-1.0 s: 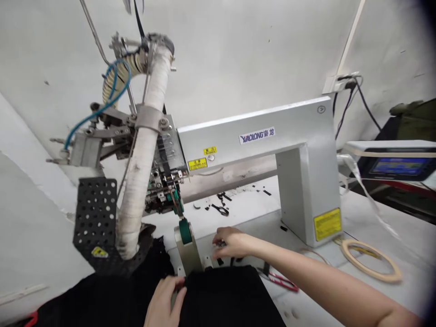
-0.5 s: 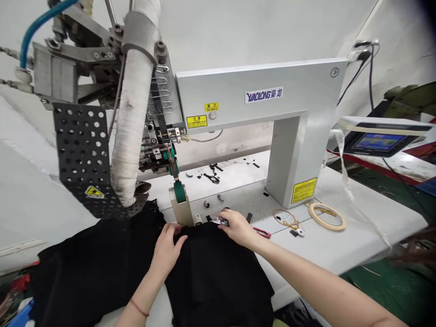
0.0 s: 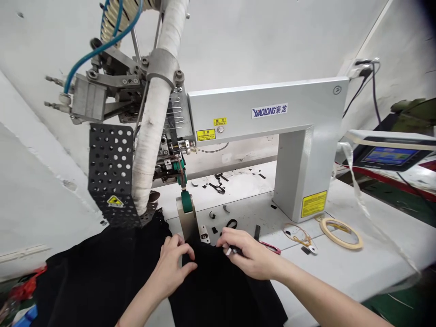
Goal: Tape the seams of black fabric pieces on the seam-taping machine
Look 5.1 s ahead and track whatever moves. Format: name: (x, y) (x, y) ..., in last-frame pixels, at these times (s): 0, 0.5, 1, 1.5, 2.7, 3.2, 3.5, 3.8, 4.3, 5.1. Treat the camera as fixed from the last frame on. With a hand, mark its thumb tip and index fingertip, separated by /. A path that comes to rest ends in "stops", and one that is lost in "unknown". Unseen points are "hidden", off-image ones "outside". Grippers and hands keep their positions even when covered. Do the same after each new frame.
metal thread snips: (232, 250) (239, 230) (236, 208) (234, 194) (229, 181) (226, 172) (227, 181) (225, 199) (204, 193) (220, 200)
black fabric piece: (221, 289) (222, 270) (215, 247) (205, 237) (202, 223) (198, 209) (207, 220) (217, 242) (208, 251) (204, 261)
left hand: (193, 263)/(194, 254) (191, 255)/(189, 258) (180, 226)/(179, 234) (173, 205)/(174, 207) unknown
right hand: (229, 249)/(220, 251) (226, 234)/(222, 232) (225, 208)/(222, 213) (217, 194)/(218, 200) (216, 181)/(215, 186) (214, 172)/(214, 177) (216, 181)/(218, 187) (218, 196)/(220, 204) (194, 192)/(201, 199) (187, 201)/(198, 207)

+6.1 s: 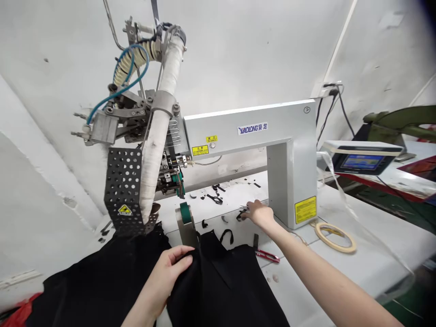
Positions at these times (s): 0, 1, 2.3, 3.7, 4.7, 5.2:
metal thread snips: (245, 211) (207, 213) (215, 191) (217, 192) (208, 179) (209, 200)
black fabric piece: (208, 286) (210, 267) (189, 233) (190, 227) (187, 206) (183, 234)
left hand: (194, 256)/(197, 248) (197, 255)/(199, 255) (171, 203)/(171, 207) (171, 205)/(171, 203) unknown
right hand: (242, 211)/(244, 212) (195, 213)/(193, 218) (202, 194)/(206, 199) (204, 193)/(203, 199) (197, 179)/(196, 182) (197, 183)/(196, 187)

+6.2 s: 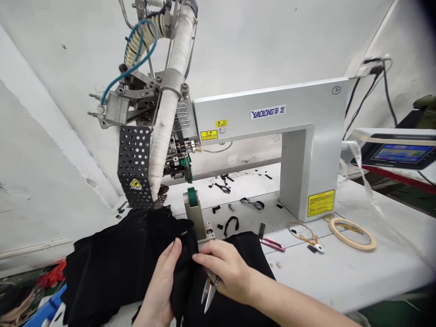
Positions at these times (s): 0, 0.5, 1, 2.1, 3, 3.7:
metal thread snips: (210, 289) (210, 263) (246, 199) (198, 179) (230, 227) (219, 176)
black fabric piece: (189, 277) (197, 301) (197, 302) (198, 260) (203, 248) (197, 218)
left hand: (183, 239)/(189, 241) (182, 248)/(190, 245) (203, 284)/(198, 264) (197, 240)/(201, 237) (185, 227)/(182, 235) (179, 187)/(178, 190)
right hand: (206, 263)/(192, 255) (191, 265)/(187, 245) (242, 187)/(243, 185) (193, 180)/(199, 184) (220, 229)/(227, 236) (207, 180)/(211, 184)

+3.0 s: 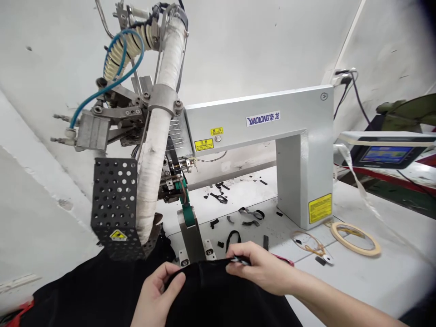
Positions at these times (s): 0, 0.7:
metal thread snips: (239, 261) (219, 196)
black fabric piece: (211, 295) (199, 251)
left hand: (187, 269)/(183, 278) (175, 212)/(174, 216)
right hand: (228, 266)/(237, 272) (206, 202)/(210, 205)

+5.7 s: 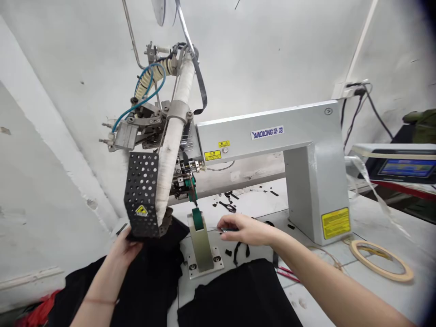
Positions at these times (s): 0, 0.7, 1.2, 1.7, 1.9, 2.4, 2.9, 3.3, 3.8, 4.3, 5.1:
metal thread snips: (223, 230) (106, 282) (89, 280) (85, 283) (94, 265) (223, 276) (222, 239) (200, 202) (224, 237) (223, 204) (225, 226)
black fabric piece: (160, 250) outside outside outside outside (141, 246) stops
black fabric piece: (238, 298) (238, 298) (238, 298) (238, 298) (238, 298) (238, 298) (250, 323) (241, 302) (228, 288) (211, 260) (210, 281)
left hand: (138, 219)/(143, 219) (78, 312)/(79, 294) (62, 319)/(72, 290) (70, 303)/(75, 287) (70, 295)/(68, 282) (127, 303)/(131, 292) (193, 313)/(196, 298) (191, 299)/(194, 302) (201, 241)/(206, 243) (191, 214)/(190, 218) (189, 242)/(188, 251)
right hand: (221, 237)/(219, 233) (97, 293)/(103, 286) (81, 287)/(86, 282) (72, 291)/(81, 286) (74, 284)/(85, 274) (215, 282)/(212, 276) (211, 238)/(213, 238) (195, 201)/(200, 201) (217, 248)/(212, 242) (211, 212)/(216, 214) (214, 236)/(221, 238)

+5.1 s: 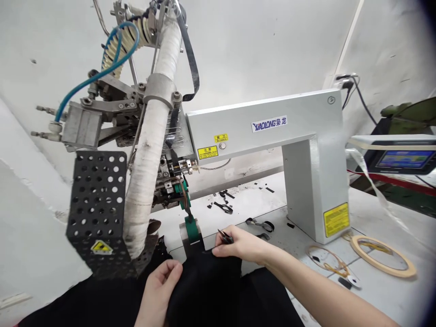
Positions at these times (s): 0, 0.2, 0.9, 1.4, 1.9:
metal thread snips: (225, 237) (224, 228) (232, 259) (212, 220) (202, 206)
black fabric piece: (208, 291) (205, 289) (220, 313) (229, 307) (230, 310)
left hand: (182, 263)/(181, 273) (183, 258)/(182, 269) (202, 276)/(200, 284) (209, 296)/(206, 302) (208, 300)/(206, 307)
right hand: (213, 252)/(221, 253) (212, 235)/(209, 238) (223, 283)/(214, 270) (209, 224)/(205, 219) (200, 209)/(197, 208)

